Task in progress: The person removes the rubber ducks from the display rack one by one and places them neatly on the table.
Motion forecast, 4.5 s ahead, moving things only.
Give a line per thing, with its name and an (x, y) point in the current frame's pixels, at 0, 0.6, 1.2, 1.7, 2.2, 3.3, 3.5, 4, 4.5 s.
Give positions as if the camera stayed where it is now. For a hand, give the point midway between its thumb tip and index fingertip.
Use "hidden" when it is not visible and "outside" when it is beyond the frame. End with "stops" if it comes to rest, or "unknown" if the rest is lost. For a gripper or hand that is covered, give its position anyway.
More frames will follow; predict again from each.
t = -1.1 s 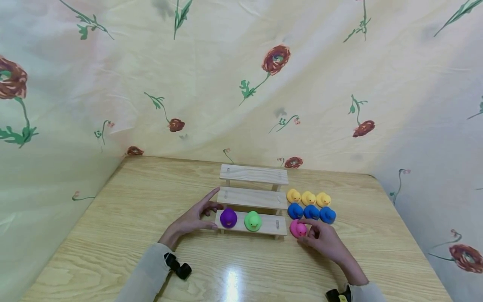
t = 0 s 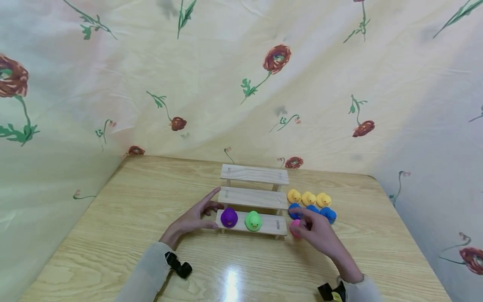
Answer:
green rubber duck: (254, 221) (254, 221) (254, 221) (254, 220) (254, 220) (265, 216) (270, 217) (285, 217) (297, 221)
right hand: (298, 220) (277, 217) (263, 219) (259, 223) (259, 222) (270, 218) (276, 218) (292, 219) (303, 223)

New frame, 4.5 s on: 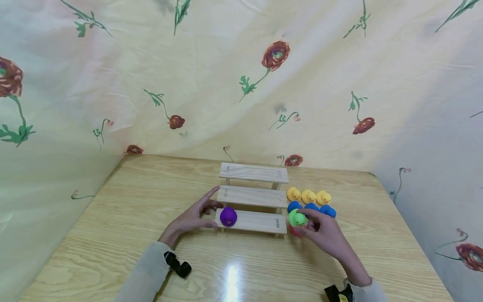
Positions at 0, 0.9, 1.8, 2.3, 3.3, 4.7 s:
green rubber duck: (297, 219) (314, 223) (316, 226) stops
right hand: (303, 221) (320, 224) (323, 227) (323, 227) (317, 211) (261, 201)

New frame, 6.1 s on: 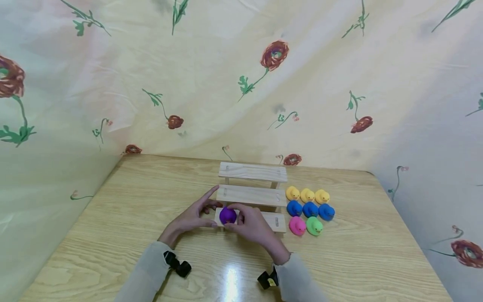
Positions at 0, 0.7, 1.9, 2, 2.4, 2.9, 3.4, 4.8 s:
purple rubber duck: (228, 216) (228, 216) (247, 216) (250, 216) (262, 216) (276, 216) (290, 216) (326, 217)
right hand: (233, 218) (233, 216) (252, 219) (255, 219) (268, 218) (282, 218) (297, 218) (334, 218)

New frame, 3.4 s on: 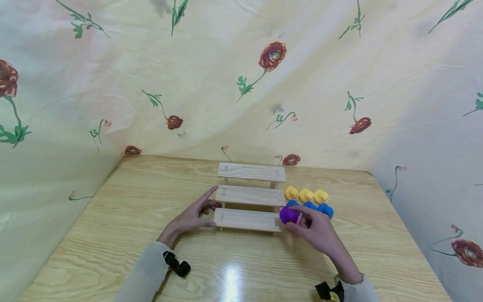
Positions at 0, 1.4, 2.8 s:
purple rubber duck: (289, 216) (325, 217) (331, 224)
right hand: (295, 217) (332, 218) (339, 225)

